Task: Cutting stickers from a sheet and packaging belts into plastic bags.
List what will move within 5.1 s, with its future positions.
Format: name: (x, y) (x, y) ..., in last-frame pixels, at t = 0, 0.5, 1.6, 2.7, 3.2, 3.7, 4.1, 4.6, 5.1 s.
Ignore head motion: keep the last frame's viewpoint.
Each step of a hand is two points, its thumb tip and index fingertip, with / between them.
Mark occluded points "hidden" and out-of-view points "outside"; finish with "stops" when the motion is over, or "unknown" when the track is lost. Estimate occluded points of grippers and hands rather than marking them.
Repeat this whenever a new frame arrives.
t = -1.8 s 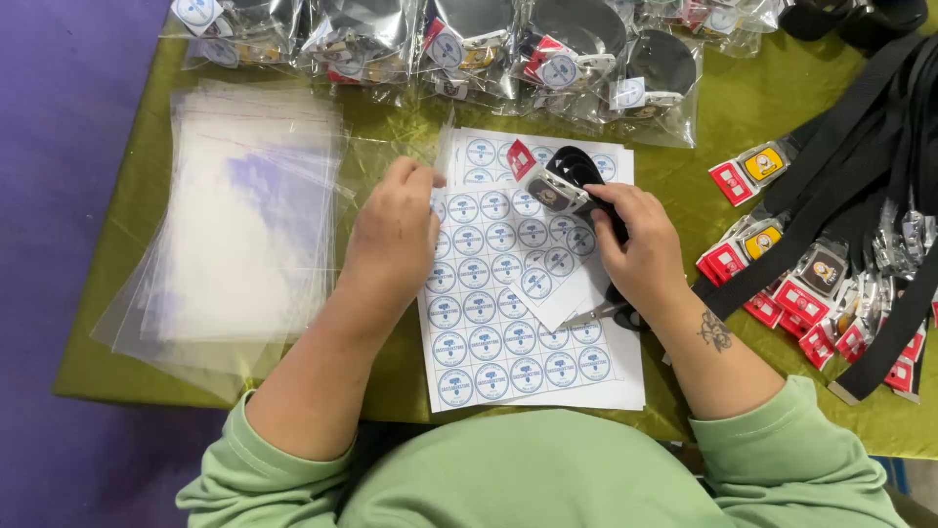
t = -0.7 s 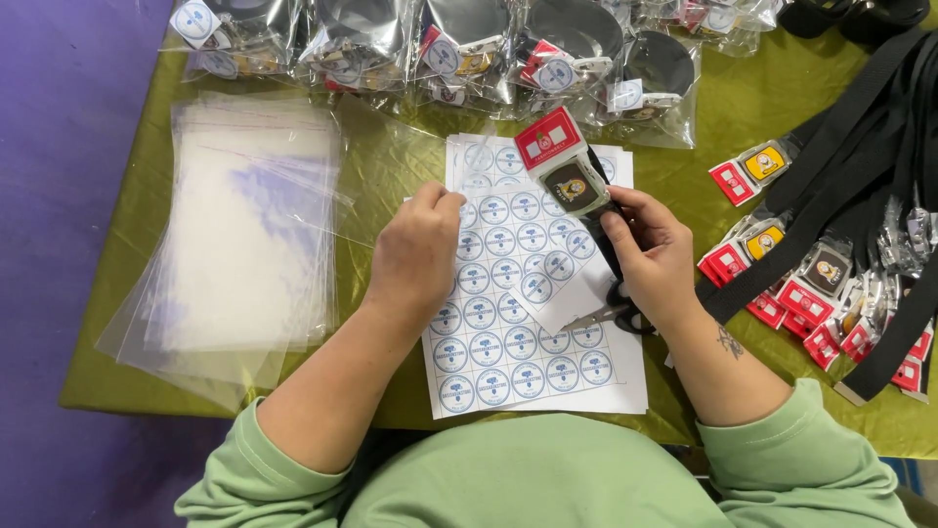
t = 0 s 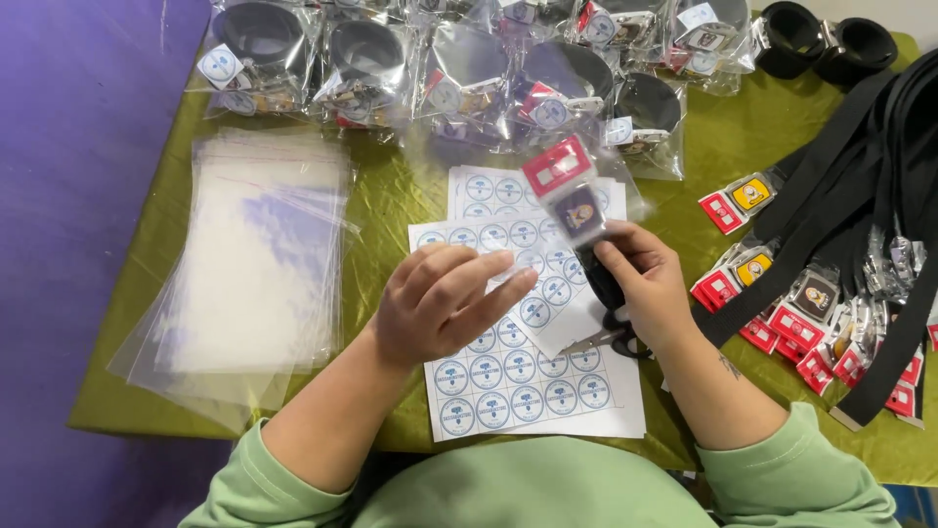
coiled black belt with buckle and red tag: (589, 235) (579, 235) (580, 234) (591, 238) (554, 267) (564, 259) (564, 254) (564, 250) (592, 233)
clear plastic bag: (491, 183) (434, 187) (421, 179) (447, 155) (446, 170) (495, 171) (502, 192) (482, 192) (568, 200)
left hand: (476, 261)/(541, 273) (441, 204)/(456, 175) (457, 234)/(471, 218) (446, 211)/(467, 171) (471, 226)/(496, 182) (490, 230)/(529, 195) (515, 251)/(556, 221) (547, 274)/(590, 256) (538, 293)/(429, 201)
right hand: (599, 244)/(596, 232) (593, 246)/(590, 227) (598, 247)/(596, 226) (608, 246)/(604, 227) (568, 273)/(562, 252) (594, 268)/(577, 259) (583, 267)/(572, 253) (592, 267)/(610, 208) (613, 250)/(607, 223)

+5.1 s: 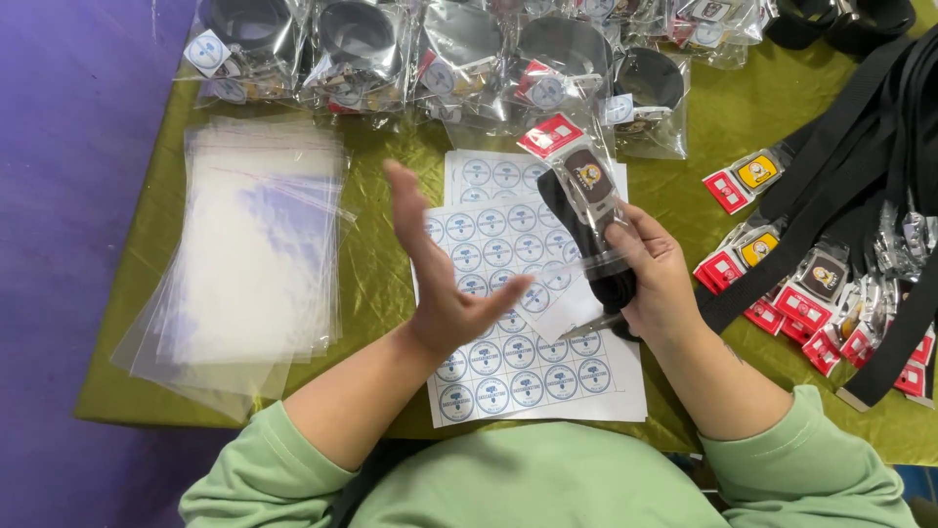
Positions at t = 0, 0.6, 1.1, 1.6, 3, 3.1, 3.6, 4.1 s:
coiled black belt with buckle and red tag: (589, 217) (531, 240) (529, 238) (530, 215) (535, 212) (532, 211) (528, 222) (515, 213)
clear plastic bag: (564, 183) (484, 212) (478, 209) (475, 196) (495, 206) (494, 207) (504, 213) (504, 208)
left hand: (531, 279)/(416, 187) (522, 236)/(513, 204) (495, 222)/(495, 213) (513, 230)/(505, 225) (523, 247)/(494, 180) (523, 244)/(499, 181) (502, 226)/(526, 215) (488, 215)/(507, 208)
right hand: (610, 234)/(604, 206) (553, 266)/(598, 200) (547, 293)/(636, 202) (553, 270)/(547, 257) (568, 272)/(547, 266) (566, 269)/(555, 256) (597, 239)/(601, 219) (623, 229)/(650, 209)

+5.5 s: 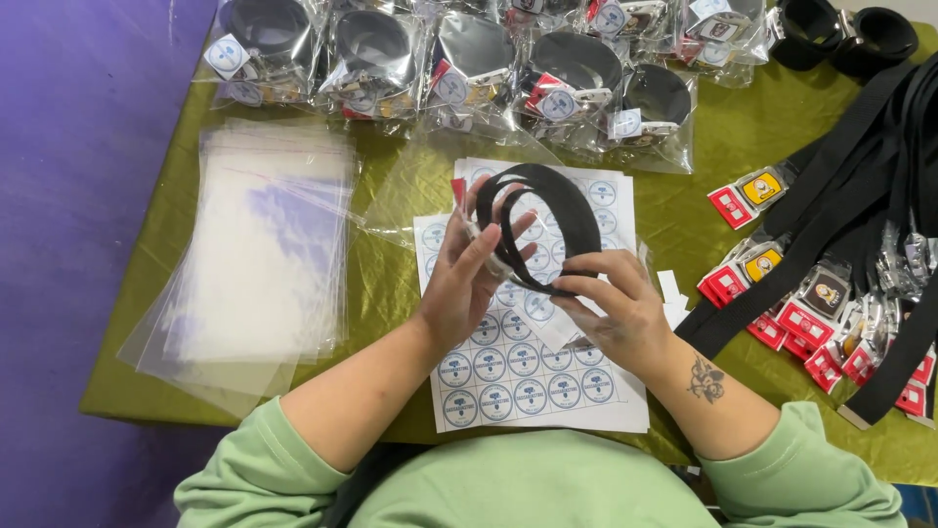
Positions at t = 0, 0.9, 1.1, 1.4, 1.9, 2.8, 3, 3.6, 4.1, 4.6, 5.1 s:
coiled black belt with buckle and red tag: (535, 227) (538, 219) (526, 217) (528, 221) (560, 195) (525, 217) (523, 213) (533, 222) (541, 233) stops
clear plastic bag: (506, 220) (539, 231) (536, 229) (538, 232) (575, 219) (540, 223) (539, 220) (542, 228) (553, 242) (551, 236) (557, 242)
left hand: (494, 228)/(488, 180) (520, 257)/(526, 198) (526, 262)/(531, 200) (540, 279)/(542, 205) (490, 225)/(531, 209) (436, 196)/(532, 190) (433, 192)/(527, 185) (439, 195)/(540, 196) (452, 205)/(554, 212) (439, 199)/(551, 199) (445, 205)/(560, 211)
right hand: (555, 290)/(554, 279) (574, 287)/(624, 243) (577, 281)/(615, 239) (569, 291)/(594, 246) (602, 258)/(619, 238) (581, 277)/(606, 232) (592, 267)/(612, 228) (576, 288)/(586, 243) (564, 294)/(572, 278) (581, 289)/(619, 223) (579, 300)/(617, 227)

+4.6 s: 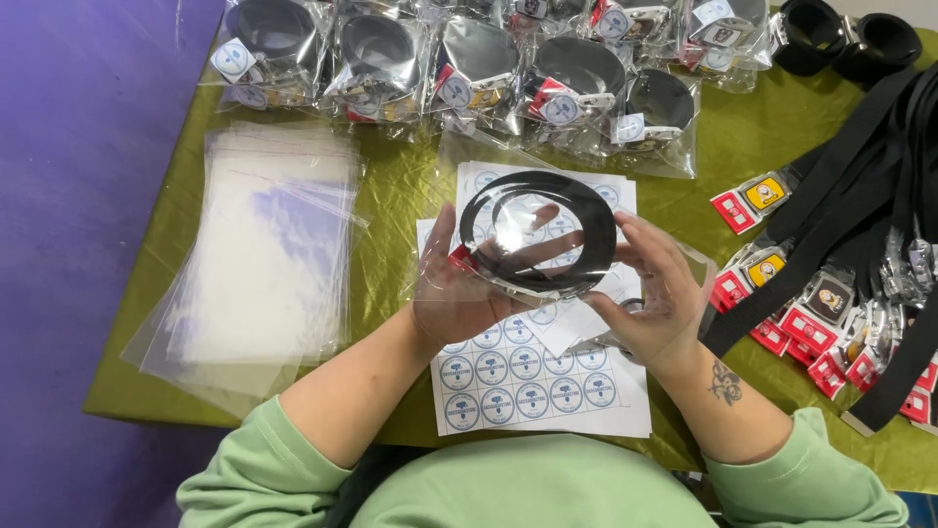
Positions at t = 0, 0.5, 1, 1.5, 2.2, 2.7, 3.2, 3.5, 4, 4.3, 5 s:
coiled black belt with buckle and red tag: (536, 235) (537, 241) (544, 233) (515, 208) (534, 232) (544, 243) (553, 244) (542, 238) (537, 237) (539, 235) (491, 189)
clear plastic bag: (554, 242) (560, 248) (566, 250) (539, 226) (554, 242) (562, 253) (575, 256) (570, 253) (570, 252) (574, 252) (551, 206)
left hand: (442, 204)/(554, 205) (448, 211)/(562, 217) (454, 214)/(565, 225) (420, 200)/(530, 192) (443, 205)/(554, 206) (458, 213)/(562, 222) (469, 210)/(545, 215) (442, 202)/(546, 202) (446, 209)/(538, 209) (458, 212)/(553, 214) (399, 186)/(509, 175)
right hand: (584, 295)/(622, 230) (581, 306)/(620, 233) (586, 288)/(616, 224) (592, 279)/(609, 228) (594, 288)/(605, 265) (590, 296)/(587, 280) (583, 307)/(596, 284) (584, 296)/(616, 238) (583, 304)/(613, 236) (584, 289)/(604, 236) (715, 276)/(657, 204)

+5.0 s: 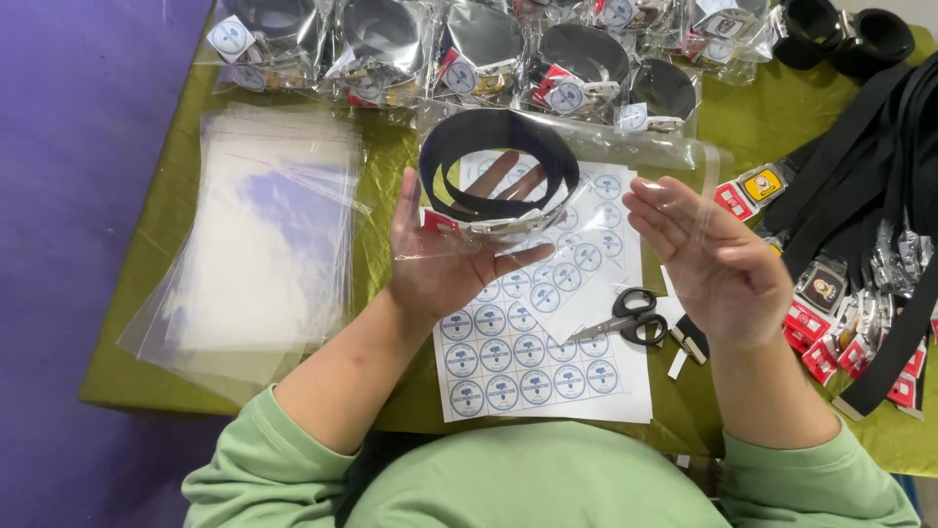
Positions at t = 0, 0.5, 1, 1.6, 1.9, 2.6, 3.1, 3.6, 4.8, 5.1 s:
coiled black belt with buckle and red tag: (498, 173) (540, 160) (525, 202) (519, 187) (519, 184) (519, 182) stops
clear plastic bag: (557, 191) (609, 126) (563, 165) (558, 192) (564, 189) (565, 185) (568, 175) stops
paper strip with three round stickers: (575, 290) (575, 290) (575, 290) (575, 290) (575, 290) (576, 289) (580, 274) (586, 264) (551, 207) (582, 226)
black-handled scissors: (621, 323) (621, 323) (621, 323) (621, 323) (621, 323) (621, 323) (621, 323) (621, 323) (663, 236) (682, 228)
left hand: (408, 167)/(518, 158) (384, 159)/(487, 140) (392, 156)/(442, 133) (496, 208)/(501, 196) (503, 217)/(512, 210) (519, 225)/(527, 219) (559, 305)/(540, 248) (542, 268)/(547, 239) (536, 237)/(527, 228) (560, 272)/(559, 247)
right hand: (722, 259)/(665, 189) (765, 57)/(669, 41) (612, 104)/(555, 109) (666, 233)/(662, 229) (591, 285)/(568, 259) (564, 307)/(570, 253) (585, 278)/(586, 235) (602, 269)/(604, 254) (612, 255)/(624, 241) (629, 255)/(642, 243)

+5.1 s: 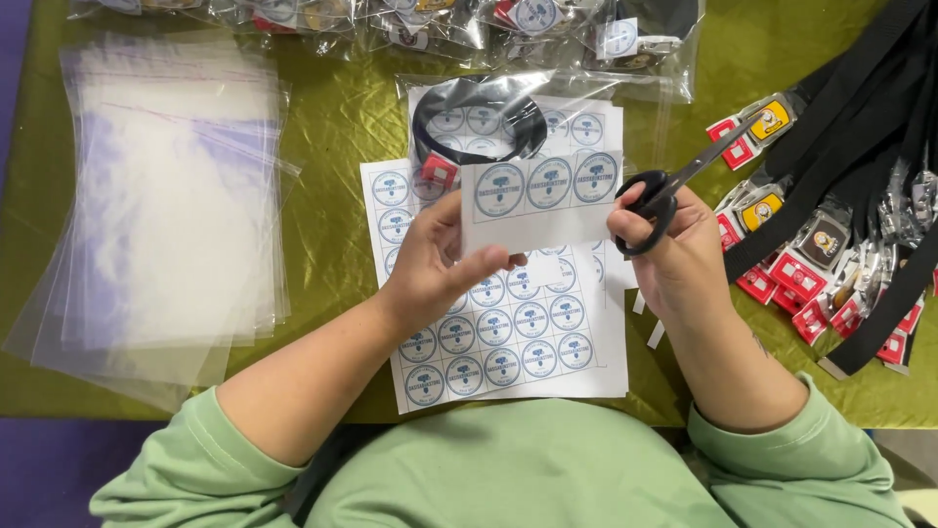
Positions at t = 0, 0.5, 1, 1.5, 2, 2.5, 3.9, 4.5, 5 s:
paper strip with three round stickers: (541, 199) (531, 224) (471, 178) (466, 174) (476, 185) (482, 190) (480, 196) (483, 201) (485, 203)
black-handled scissors: (671, 186) (654, 203) (579, 268) (541, 280) (539, 280) (539, 278) (542, 271) stops
left hand: (518, 253)/(520, 217) (505, 214)/(507, 175) (474, 172)/(464, 166) (451, 169)/(450, 177) (478, 194)/(463, 210) (482, 201)/(466, 209) (484, 204)/(467, 219) (493, 210)/(471, 230) (494, 213)/(472, 230)
right hand: (608, 216)/(624, 200) (595, 235)/(614, 211) (554, 310)/(562, 282) (536, 328)/(522, 309) (545, 315)/(523, 306) (544, 316)/(530, 309) (535, 315)/(553, 308) (538, 314)/(565, 305) (537, 314)/(564, 307)

